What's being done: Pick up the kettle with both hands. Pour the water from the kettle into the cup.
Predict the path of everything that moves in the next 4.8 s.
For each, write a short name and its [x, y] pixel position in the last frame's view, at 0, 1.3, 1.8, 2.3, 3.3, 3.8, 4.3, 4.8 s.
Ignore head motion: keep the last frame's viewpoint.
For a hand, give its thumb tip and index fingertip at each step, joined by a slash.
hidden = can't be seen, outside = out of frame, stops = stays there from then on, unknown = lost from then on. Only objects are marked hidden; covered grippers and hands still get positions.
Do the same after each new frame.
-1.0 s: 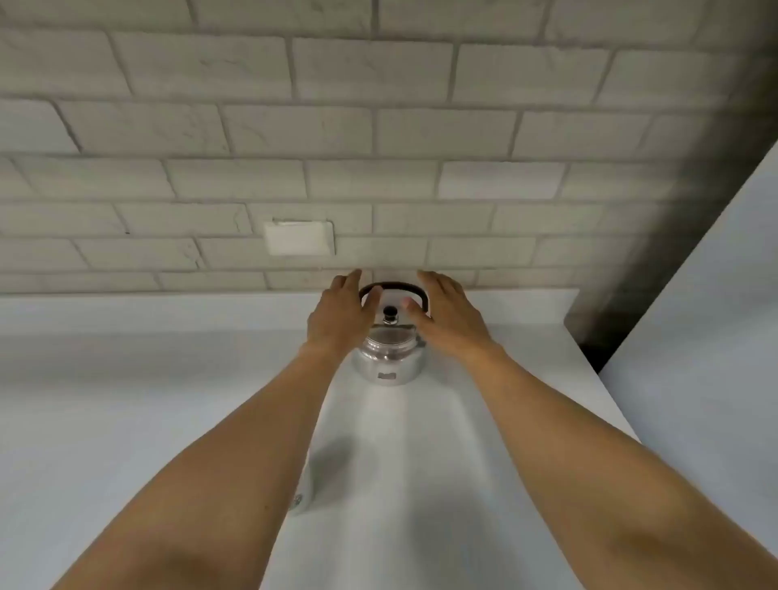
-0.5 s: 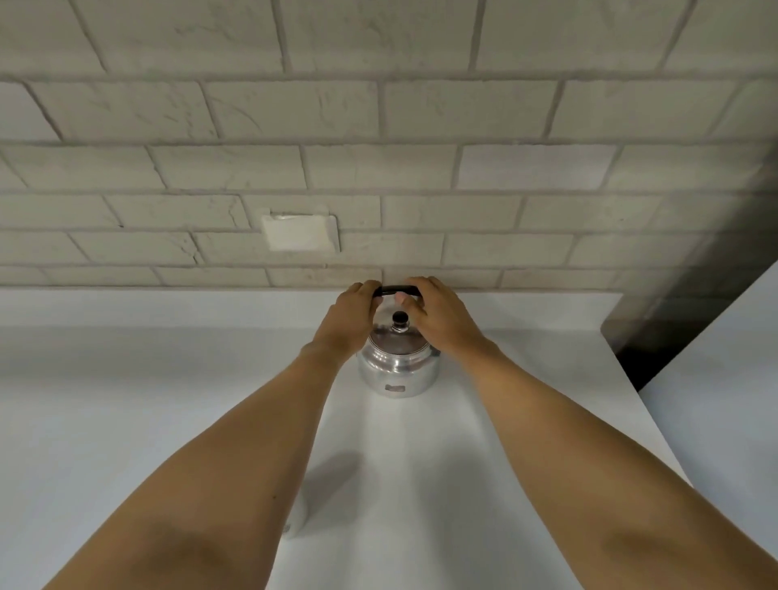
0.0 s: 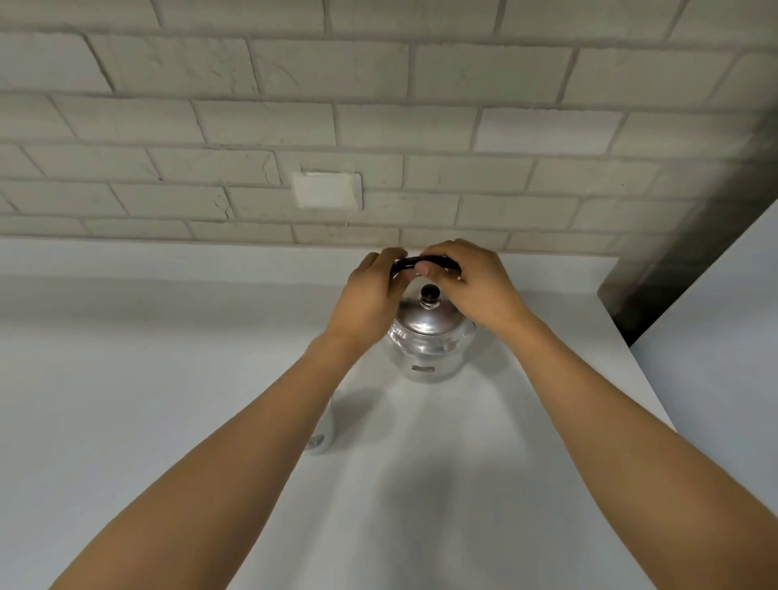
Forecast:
silver kettle with black handle: [429, 326] [417, 405] [408, 397] [407, 389] [405, 382] [406, 374] stops
left hand: [409, 270]/[403, 256] [429, 418]/[388, 351] [408, 403]/[364, 346] [403, 390]/[363, 337] [391, 385]/[364, 335] [385, 378]/[363, 331] [381, 377]/[357, 329] [380, 373]/[358, 326]
right hand: [421, 264]/[418, 260] [360, 343]/[361, 319] [294, 352]/[303, 326] [278, 348]/[286, 324] [271, 346]/[291, 322] [270, 338]/[298, 316] [270, 339]/[298, 316] [263, 340]/[291, 316]

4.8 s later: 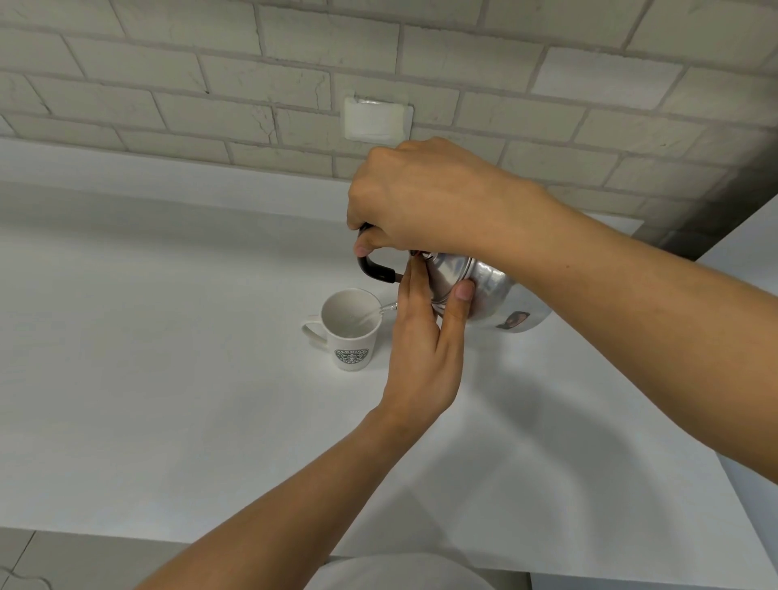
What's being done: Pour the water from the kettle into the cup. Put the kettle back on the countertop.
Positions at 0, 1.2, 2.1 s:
silver kettle with black handle: [474, 279] [476, 314] [449, 245]
left hand: [458, 276]/[432, 237] [423, 284]/[407, 274] [417, 193]/[423, 199]
right hand: [352, 236]/[374, 220] [464, 241]/[466, 217] [486, 210]/[483, 205]

